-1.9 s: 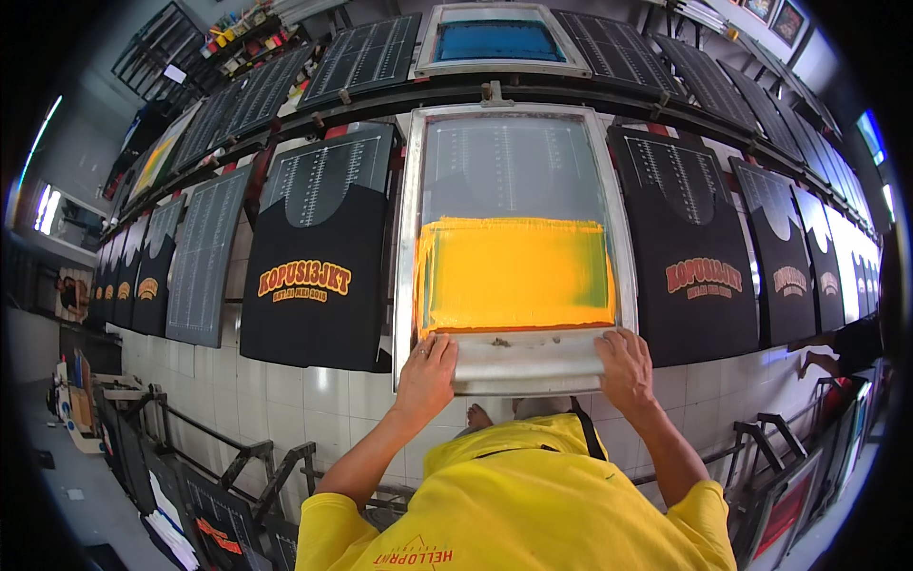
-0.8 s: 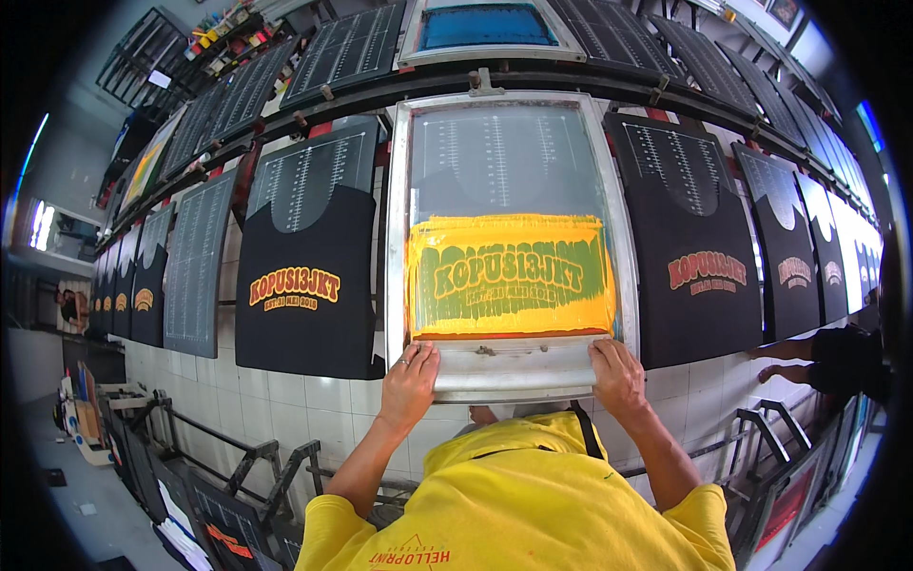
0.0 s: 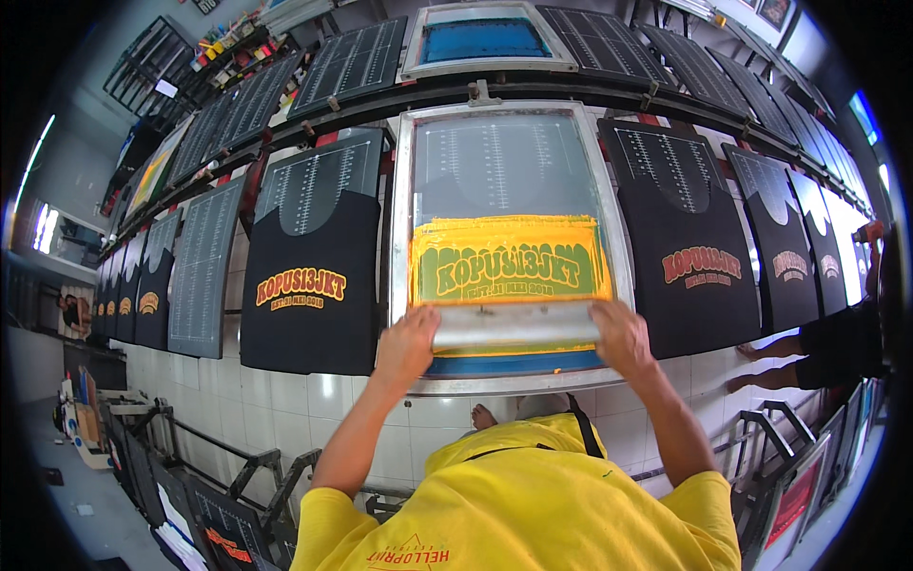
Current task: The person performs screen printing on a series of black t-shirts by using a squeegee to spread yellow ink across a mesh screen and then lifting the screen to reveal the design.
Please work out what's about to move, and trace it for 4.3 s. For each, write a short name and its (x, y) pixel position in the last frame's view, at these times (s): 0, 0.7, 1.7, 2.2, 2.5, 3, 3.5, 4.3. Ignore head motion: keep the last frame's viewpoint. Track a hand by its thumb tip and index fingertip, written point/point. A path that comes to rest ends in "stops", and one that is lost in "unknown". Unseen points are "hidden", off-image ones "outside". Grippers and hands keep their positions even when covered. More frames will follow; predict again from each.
aluminium printing screen with yellow ink: (506, 231) (506, 231) (506, 231) (510, 236) (503, 232) (505, 231) (485, 213) (295, 220)
metal-handled squeegee: (514, 327) (510, 253) (520, 363) (512, 368) stops
left hand: (422, 336)/(435, 318) (427, 260)/(436, 249) (440, 390)/(445, 362) (399, 347)/(388, 329) (393, 334)/(394, 332) (386, 328)/(390, 328) (361, 313)/(367, 310) (213, 293)/(223, 296)
right hand: (604, 326)/(597, 315) (593, 256)/(587, 247) (577, 399)/(591, 361) (640, 324)/(642, 316) (634, 315)/(632, 316) (635, 308)/(628, 320) (646, 319)/(644, 319) (389, 308)/(394, 312)

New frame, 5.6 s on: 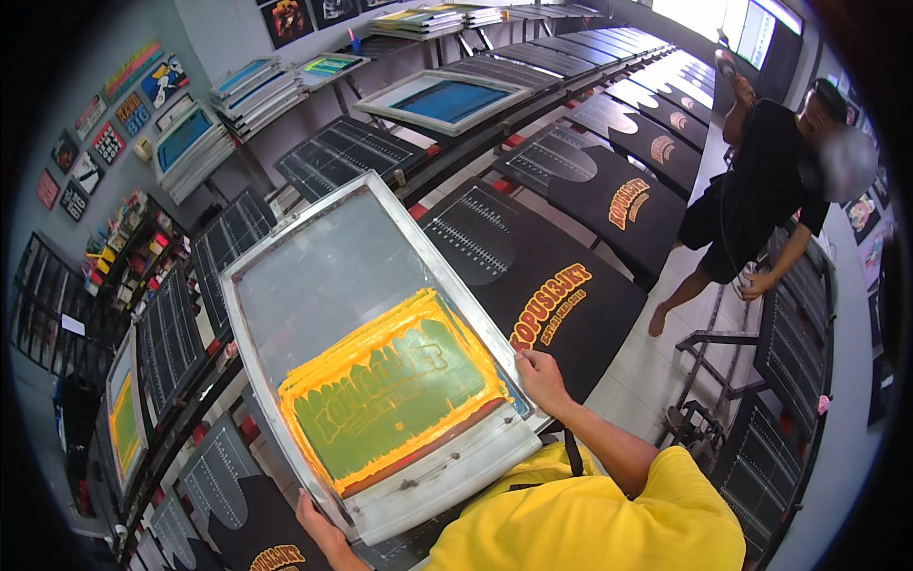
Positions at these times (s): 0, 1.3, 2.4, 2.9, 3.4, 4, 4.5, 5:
aluminium printing screen with yellow ink: (374, 343) (361, 346) (360, 349) (366, 349) (380, 344) (442, 317) (545, 278) (618, 217)
left hand: (300, 490)/(313, 484) (303, 489)/(313, 477) (306, 486)/(318, 481) (308, 483)/(318, 474) (299, 471)/(309, 465) (312, 443)/(319, 435) (399, 414)/(410, 414) (498, 310)/(499, 311)
right hand: (519, 356)/(518, 363) (511, 362)/(511, 363) (512, 367)/(513, 369) (513, 369)/(512, 372) (528, 382)/(527, 380) (593, 375)/(587, 378) (671, 341)/(663, 349) (713, 298)/(704, 303)

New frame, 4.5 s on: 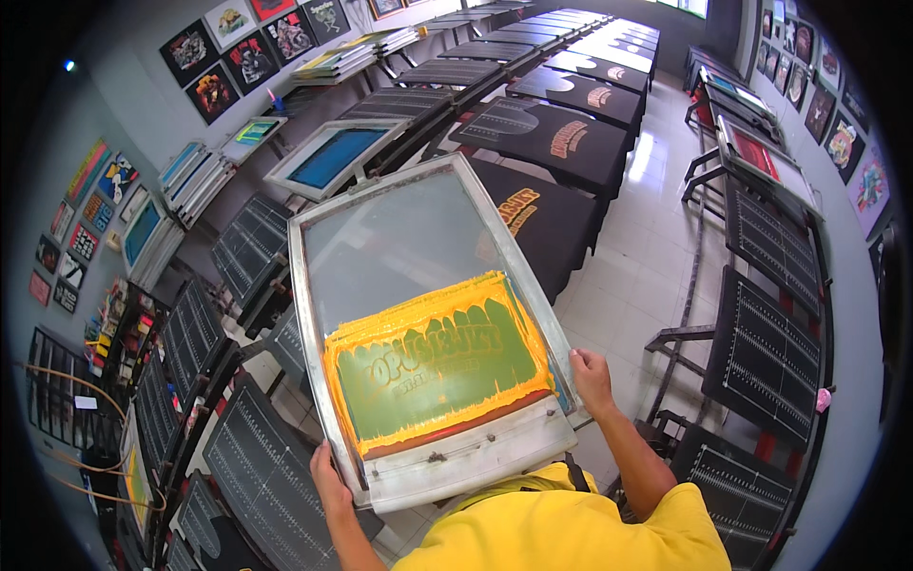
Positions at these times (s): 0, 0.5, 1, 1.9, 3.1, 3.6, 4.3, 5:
aluminium printing screen with yellow ink: (422, 317) (498, 238) (520, 176) (536, 134) (550, 145) (536, 148) (536, 153) (550, 144)
left hand: (323, 442)/(334, 441) (384, 352)/(390, 352) (476, 254)/(479, 259) (565, 195)/(563, 205) (568, 208)/(574, 215) (562, 209)/(564, 221) (559, 218)/(562, 229) (563, 219)/(569, 233)
right hand: (573, 351)/(570, 359) (632, 292)/(625, 298) (653, 208)/(653, 210) (624, 122)/(621, 127) (616, 126)/(620, 133) (609, 146)/(610, 145) (611, 149)/(613, 148) (619, 133)/(623, 140)

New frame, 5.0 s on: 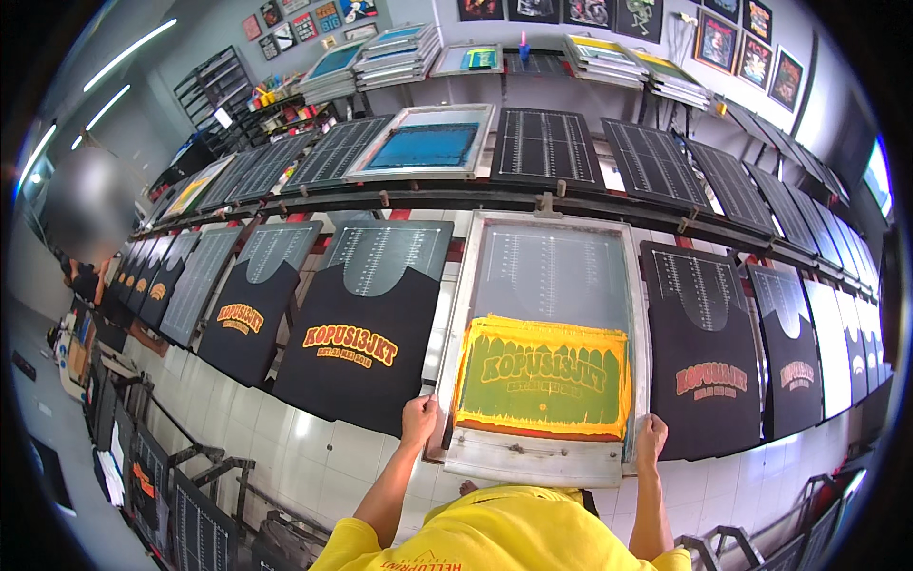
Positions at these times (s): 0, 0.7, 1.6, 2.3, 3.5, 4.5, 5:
metal-handled squeegee: (534, 458) (530, 457) (549, 369) (548, 340) (541, 446) (532, 454) (543, 366)
left hand: (435, 395)/(430, 407) (450, 480)/(450, 496) (527, 475)/(524, 495) (525, 478)/(520, 495) (468, 445)/(477, 424) (457, 440)/(469, 423) (469, 357)/(481, 349)
right hand: (648, 415)/(644, 424) (571, 484)/(565, 459) (578, 388)/(580, 371) (576, 352)/(576, 340) (618, 446)/(613, 428) (612, 451)/(608, 433) (616, 375)/(612, 365)

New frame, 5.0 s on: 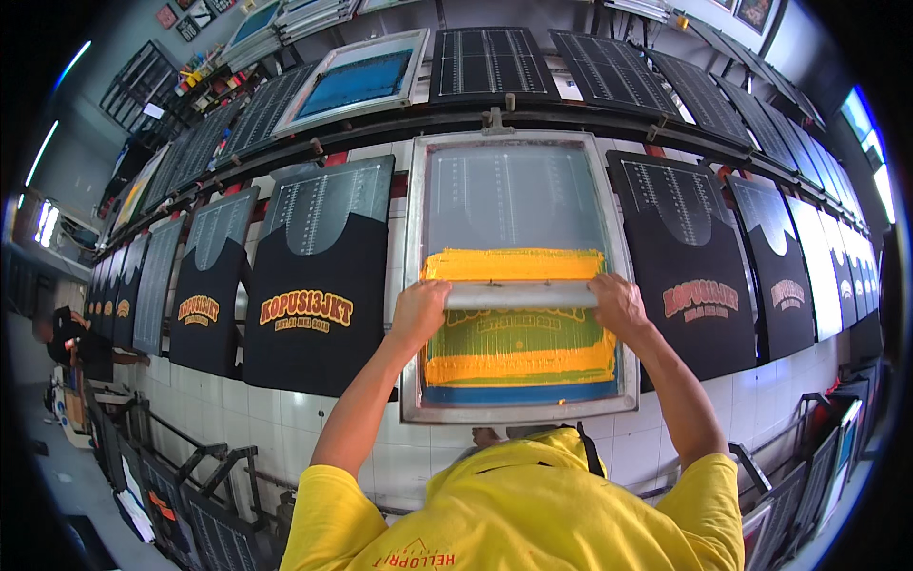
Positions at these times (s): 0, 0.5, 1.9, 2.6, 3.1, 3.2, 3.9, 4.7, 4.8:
aluminium printing screen with yellow ink: (516, 264) (516, 264) (513, 260) (650, 266) (674, 264) (673, 261) (663, 261) (681, 262) (683, 262)
metal-handled squeegee: (518, 295) (519, 374) (692, 378) (692, 378) (692, 378) (692, 378) (692, 378) (691, 371) (696, 379)
left hand: (434, 298)/(446, 288) (435, 390)/(445, 374) (375, 341)/(381, 364) (552, 361)/(547, 375) (611, 343)/(598, 359) (611, 341)/(597, 358) (597, 341)/(588, 354) (658, 381)/(655, 384) (675, 403)/(670, 411)
right hand: (599, 299)/(594, 289) (606, 387)/(600, 373) (619, 341)/(620, 335) (733, 341)/(732, 329) (749, 327)/(746, 317) (749, 324)/(746, 315) (745, 323)/(742, 315) (731, 360)/(734, 338) (726, 380)/(729, 361)

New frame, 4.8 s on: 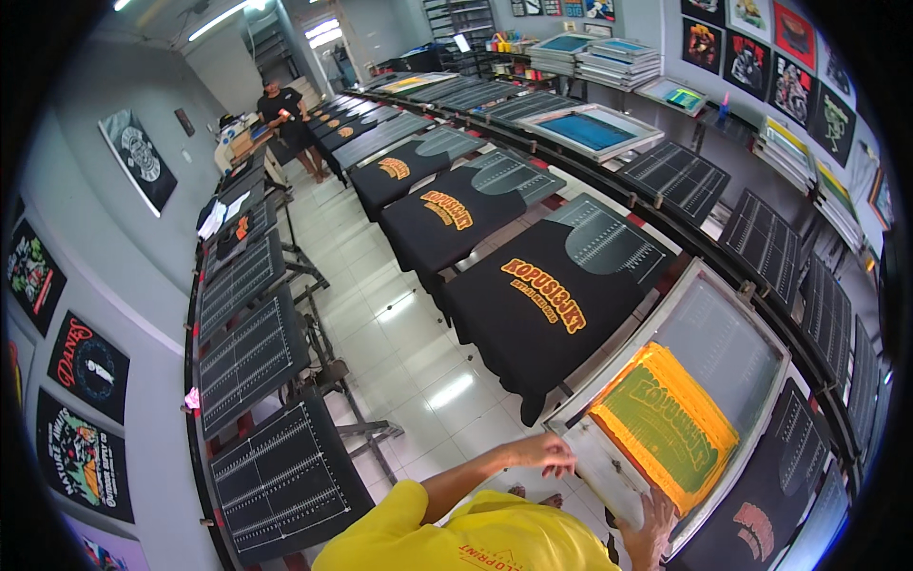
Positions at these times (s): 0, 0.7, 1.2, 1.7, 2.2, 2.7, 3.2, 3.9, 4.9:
metal-handled squeegee: (611, 475) (641, 464) (703, 392) (648, 456) (633, 470) (649, 453) (676, 424) (675, 418) (605, 486)
left hand: (575, 459)/(567, 470) (605, 496)/(590, 516) (602, 498)/(580, 513) (595, 501)/(572, 512) (596, 456)/(612, 438) (614, 410)/(626, 402) (631, 380)/(648, 376) (638, 371)/(652, 367) (559, 445)/(585, 434)
right hand: (631, 510)/(649, 495) (654, 494)/(665, 480) (712, 417)/(720, 406) (660, 482)/(669, 470) (653, 494)/(660, 480) (688, 500)/(693, 486) (711, 476)/(716, 460) (711, 465)/(715, 455) (617, 539)/(656, 518)

